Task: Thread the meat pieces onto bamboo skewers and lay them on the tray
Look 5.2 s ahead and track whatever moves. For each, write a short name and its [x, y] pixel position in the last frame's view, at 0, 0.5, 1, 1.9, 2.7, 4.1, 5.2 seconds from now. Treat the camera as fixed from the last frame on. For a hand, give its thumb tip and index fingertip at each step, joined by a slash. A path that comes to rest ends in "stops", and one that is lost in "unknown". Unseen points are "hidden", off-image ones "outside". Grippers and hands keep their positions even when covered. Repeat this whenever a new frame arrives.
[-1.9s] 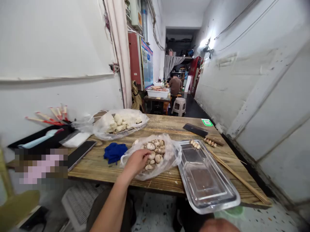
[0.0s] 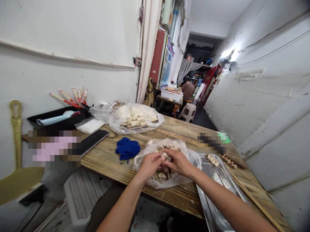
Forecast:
left hand: [167, 158]/[170, 157] [164, 155]/[163, 155] [162, 153]/[161, 154] [167, 162]/[168, 159] [167, 156]/[167, 153] [166, 156]/[169, 153] [167, 158]/[168, 155]
right hand: [165, 163]/[161, 153] [165, 162]/[165, 152] [166, 160]/[163, 154] [173, 167]/[164, 153] [167, 160]/[164, 151] [165, 158]/[165, 160] [168, 162]/[163, 157]

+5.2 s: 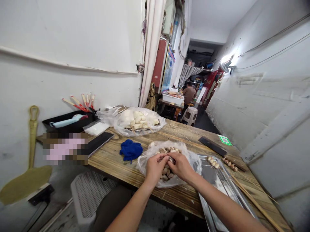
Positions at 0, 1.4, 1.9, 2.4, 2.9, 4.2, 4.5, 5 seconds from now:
left hand: [168, 158]/[169, 155] [167, 156]/[167, 153] [168, 157]/[168, 155] [168, 158]/[167, 154] [168, 157]/[167, 155] [167, 161]/[168, 159] [166, 160]/[168, 157] [174, 164]/[175, 158]
right hand: [169, 162]/[165, 157] [171, 154]/[171, 155] [169, 156]/[169, 160] [168, 160]/[165, 156] [168, 159]/[164, 157] [172, 162]/[171, 162] [174, 158]/[170, 157] [175, 168]/[167, 148]

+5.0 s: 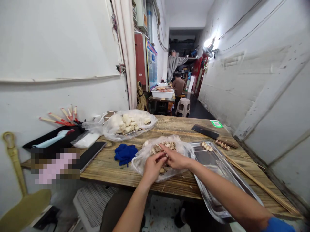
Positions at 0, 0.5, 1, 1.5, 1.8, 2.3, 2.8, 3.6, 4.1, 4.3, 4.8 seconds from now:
garlic bulb: [164, 155] [162, 154] [164, 152] [163, 151] [162, 151] [158, 151] [160, 152] [165, 154] [166, 155] [164, 154] [164, 149]
left hand: [166, 159]/[167, 153] [161, 154]/[162, 152] [165, 158]/[165, 151] [160, 153]/[161, 152] [162, 156]/[160, 150] [156, 150]/[156, 149] [160, 158]/[163, 155] [168, 154]/[167, 155] [171, 157]/[170, 157] [169, 156]/[168, 157] [167, 153]/[166, 150]
right hand: [168, 162]/[158, 145] [162, 157]/[160, 157] [164, 157]/[164, 153] [164, 151]/[161, 150] [164, 152]/[160, 148] [161, 149]/[159, 148] [168, 148]/[166, 149] [168, 161]/[165, 152] [165, 156]/[162, 154] [164, 154]/[161, 154] [164, 151]/[161, 151]

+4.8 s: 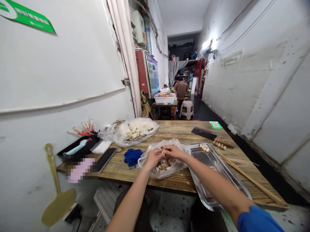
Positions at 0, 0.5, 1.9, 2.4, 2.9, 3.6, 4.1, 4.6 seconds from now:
right hand: [163, 153]/[161, 153] [167, 147]/[164, 151] [166, 150]/[165, 152] [163, 150]/[162, 153] [163, 151]/[166, 155] [163, 152]/[164, 156] [165, 147]/[163, 150] [164, 149]/[163, 149]

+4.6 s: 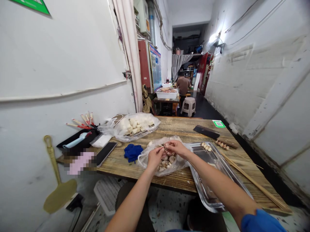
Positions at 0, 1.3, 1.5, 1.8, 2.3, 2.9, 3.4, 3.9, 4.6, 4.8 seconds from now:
garlic bulb: hidden hidden hidden hidden hidden hidden [172, 159] [169, 149] [164, 146] [165, 148]
left hand: [165, 149]/[167, 148] [164, 149]/[164, 151] [165, 149]/[164, 153] [165, 150]/[166, 151] [164, 149]/[164, 150] [157, 152]/[160, 150] [156, 160]/[164, 159] [169, 154]/[168, 147] [164, 150]/[165, 143] [165, 149]/[168, 146]
right hand: [166, 147]/[164, 146] [164, 153]/[161, 148] [163, 154]/[162, 152] [165, 152]/[163, 152] [163, 148]/[163, 151] [168, 142]/[165, 147] [174, 160]/[174, 158] [169, 155]/[170, 147] [165, 150]/[163, 142] [165, 147]/[164, 145]

